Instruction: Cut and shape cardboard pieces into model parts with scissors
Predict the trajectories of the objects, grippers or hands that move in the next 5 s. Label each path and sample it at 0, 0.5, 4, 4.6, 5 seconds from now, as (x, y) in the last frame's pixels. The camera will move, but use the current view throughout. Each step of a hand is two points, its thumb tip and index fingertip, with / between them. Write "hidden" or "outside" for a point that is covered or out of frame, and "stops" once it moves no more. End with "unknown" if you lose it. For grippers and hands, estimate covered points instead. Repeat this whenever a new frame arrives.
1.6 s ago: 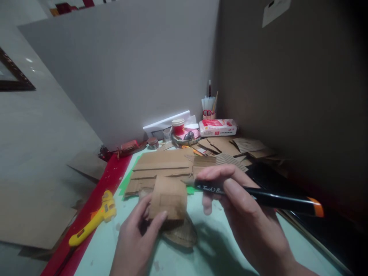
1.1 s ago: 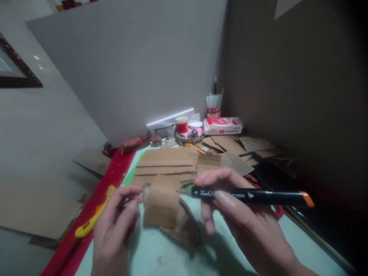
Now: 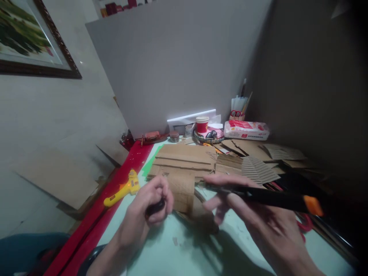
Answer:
black marker with orange end: (262, 196) (260, 188) (270, 152) (309, 166) (305, 169)
black marker cap with orange tip: (155, 207) (176, 200) (193, 171) (203, 169) (207, 175)
left hand: (164, 191)/(164, 195) (187, 202)/(186, 181) (205, 163)/(184, 152) (208, 168)/(194, 152) (205, 175)/(206, 159)
right hand: (222, 189)/(211, 178) (238, 185)/(229, 184) (251, 151)/(242, 157) (267, 166)/(262, 163) (260, 165)/(252, 167)

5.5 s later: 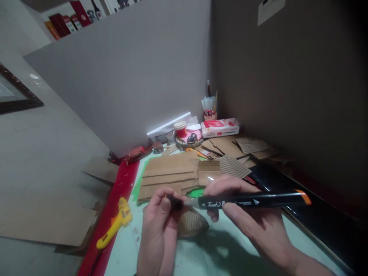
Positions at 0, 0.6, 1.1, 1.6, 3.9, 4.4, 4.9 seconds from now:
black marker with orange end: (248, 202) (228, 203) (218, 197) (216, 199) (205, 147) stops
black marker cap with orange tip: (175, 202) (181, 205) (181, 209) (184, 207) hidden hidden hidden
left hand: (168, 192)/(170, 193) (178, 199)/(188, 203) (181, 204)/(186, 206) (183, 197)/(188, 217) unknown
right hand: (219, 198)/(211, 204) (204, 207)/(197, 205) (200, 201)/(195, 203) (198, 205)/(196, 206) unknown

